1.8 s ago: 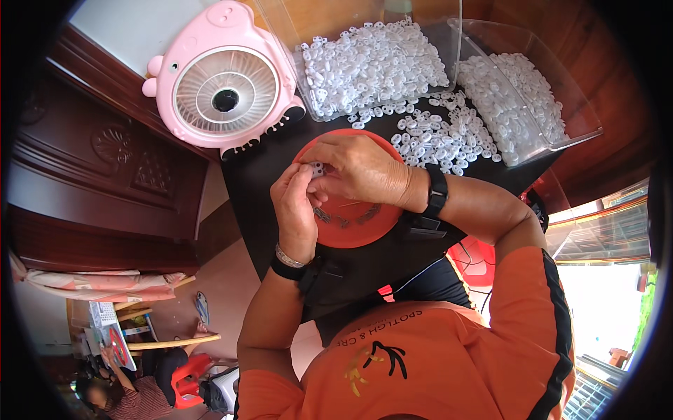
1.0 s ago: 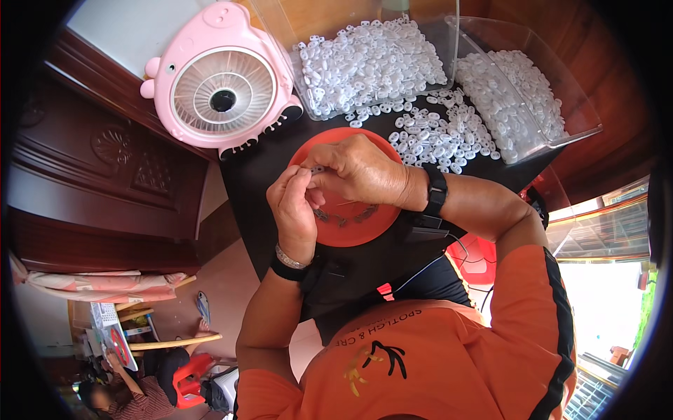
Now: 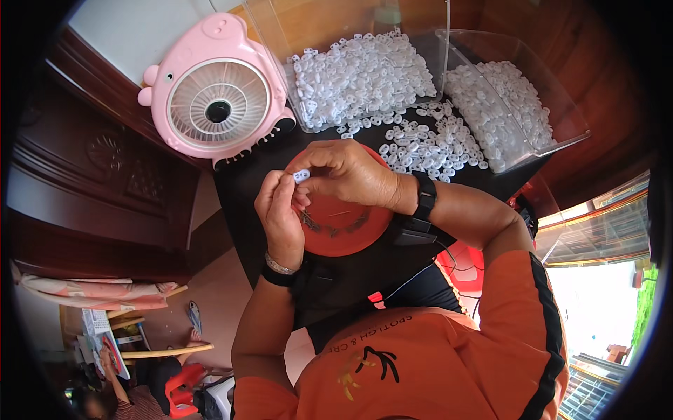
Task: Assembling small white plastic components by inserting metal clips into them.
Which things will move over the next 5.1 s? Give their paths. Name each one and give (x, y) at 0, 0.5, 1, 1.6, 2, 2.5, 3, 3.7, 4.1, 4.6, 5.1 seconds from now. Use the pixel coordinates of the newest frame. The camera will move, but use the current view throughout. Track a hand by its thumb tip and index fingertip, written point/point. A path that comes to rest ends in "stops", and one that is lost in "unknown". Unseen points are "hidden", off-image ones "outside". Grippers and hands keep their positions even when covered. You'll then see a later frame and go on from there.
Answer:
white plastic cord lock: (301, 175) (299, 177) (301, 161) (392, 73) hidden hidden hidden hidden hidden hidden hidden
white plastic cord lock insert: hidden hidden hidden hidden hidden hidden hidden hidden (319, 151) (300, 169) (302, 173)
left hand: (285, 174)/(298, 184) (284, 176)/(295, 187) (285, 179)/(297, 190) (291, 175)/(300, 188) (291, 174)/(301, 186) (292, 173)/(303, 185) (295, 173)/(304, 186) (296, 174)/(306, 185) (308, 176)/(321, 171) (299, 173)/(312, 176) (296, 173)/(303, 182)
right hand: (304, 190)/(292, 175) (305, 192)/(289, 174) (309, 170)/(295, 151) (385, 78)/(383, 71) (381, 119)/(380, 118) (366, 126)/(356, 124) (367, 127)/(367, 126) (369, 131)/(369, 130) (319, 145)/(317, 148) (306, 166)/(306, 164) (311, 171)/(309, 168)

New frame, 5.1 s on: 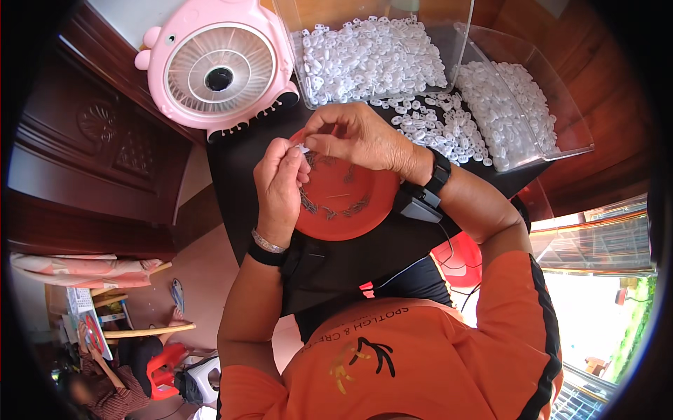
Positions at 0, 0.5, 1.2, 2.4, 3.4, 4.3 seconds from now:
right hand: (313, 148)/(311, 144) (312, 147)/(315, 142) (317, 158)/(299, 145) (344, 155)/(347, 148) (324, 140)/(316, 135) (306, 137)/(316, 146)

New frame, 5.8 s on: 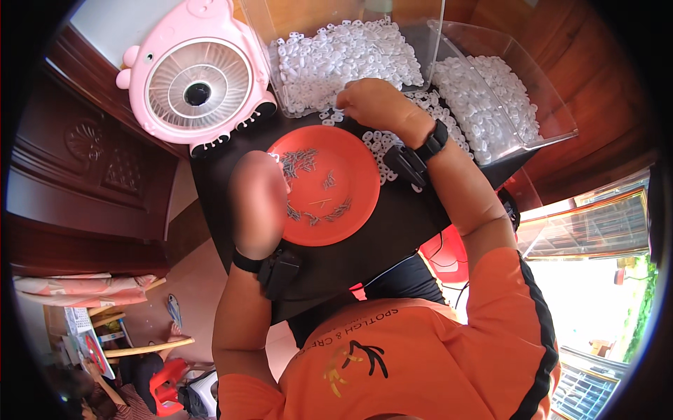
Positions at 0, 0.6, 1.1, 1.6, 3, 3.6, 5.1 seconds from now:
white oval plastic shell: hidden hidden hidden (311, 122) (289, 147) (287, 149) (282, 155)
left hand: (268, 158)/(276, 168) (264, 157)/(272, 165) (267, 157)/(275, 166) (273, 159)/(282, 167) (278, 161)/(287, 167) (283, 164)/(290, 173) (273, 162)/(286, 159)
right hand: (349, 109)/(344, 107) (339, 118)/(339, 114) (333, 123)/(331, 118) (314, 120)/(306, 117) (296, 144)/(290, 143) (294, 148)/(288, 147) (291, 175)/(286, 153)

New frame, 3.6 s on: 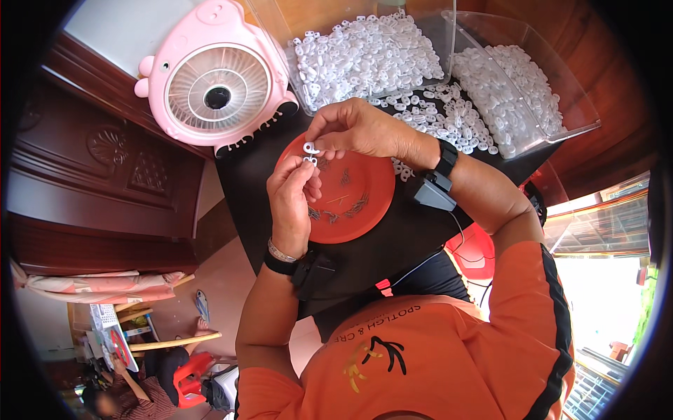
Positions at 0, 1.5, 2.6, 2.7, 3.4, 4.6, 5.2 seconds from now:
white oval plastic shell: (310, 148) (305, 154) (305, 162) (306, 162) (304, 162) hidden hidden
left hand: (307, 163)/(314, 171) (296, 161)/(309, 158) (287, 162)/(305, 165) (288, 161)/(305, 165) (287, 164)/(304, 162) (279, 156)/(295, 158) (277, 154)/(291, 161)
right hand: (317, 147)/(311, 146) (315, 173)/(309, 152) (305, 177)/(303, 162) (305, 178)/(303, 163) (306, 172)/(301, 156) (404, 101)/(410, 94) (378, 98)/(371, 98)

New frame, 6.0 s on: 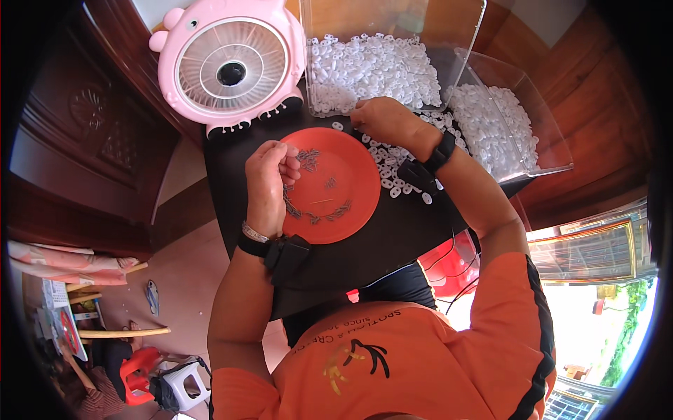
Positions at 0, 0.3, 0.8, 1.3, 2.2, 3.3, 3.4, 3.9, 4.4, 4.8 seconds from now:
left hand: (280, 144)/(293, 153) (281, 143)/(293, 151) (297, 146)/(312, 153) (304, 153)/(313, 162) (304, 155)/(310, 163) (308, 156)/(312, 169) stops
right hand: (362, 126)/(359, 125) (365, 123)/(360, 121) (318, 154)/(313, 146) (320, 156)/(312, 148) (324, 154)/(320, 144) (319, 147)/(320, 151) (319, 147)/(323, 152) (320, 149)/(324, 150) (319, 136)/(323, 143) (315, 147)/(320, 147)

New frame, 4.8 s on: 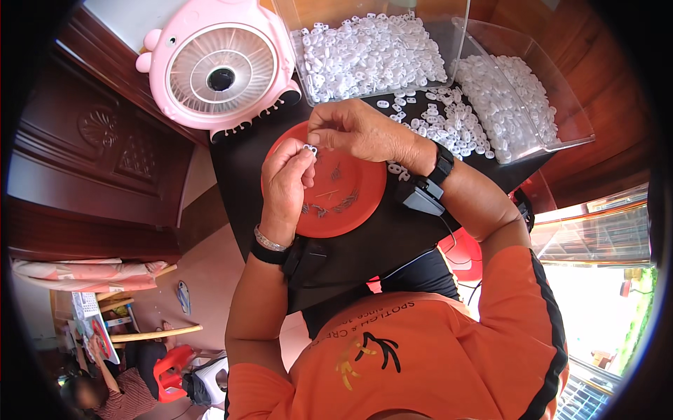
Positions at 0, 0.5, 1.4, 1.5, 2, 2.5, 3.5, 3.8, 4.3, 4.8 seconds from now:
white oval plastic shell: (383, 104) (383, 104) (383, 104) (383, 104) (353, 117) (313, 136) (313, 137) (308, 143) (304, 141) (302, 143)
left hand: (309, 149)/(312, 161) (313, 150)/(316, 162) (295, 147)/(303, 159) (293, 146)/(301, 158) (298, 147)/(305, 161) (303, 148)/(310, 162) (305, 151)/(310, 161) (307, 150)/(312, 160) (297, 149)/(308, 146) (294, 145)/(309, 146)
right hand: (313, 140)/(318, 140) (311, 140)/(321, 147) (359, 81)/(365, 81) (381, 86)/(382, 85) (375, 101)/(375, 94) (317, 132)/(312, 131) (316, 135)/(311, 132) (315, 143)/(311, 139) (316, 156)/(307, 139) (312, 162)/(302, 139)

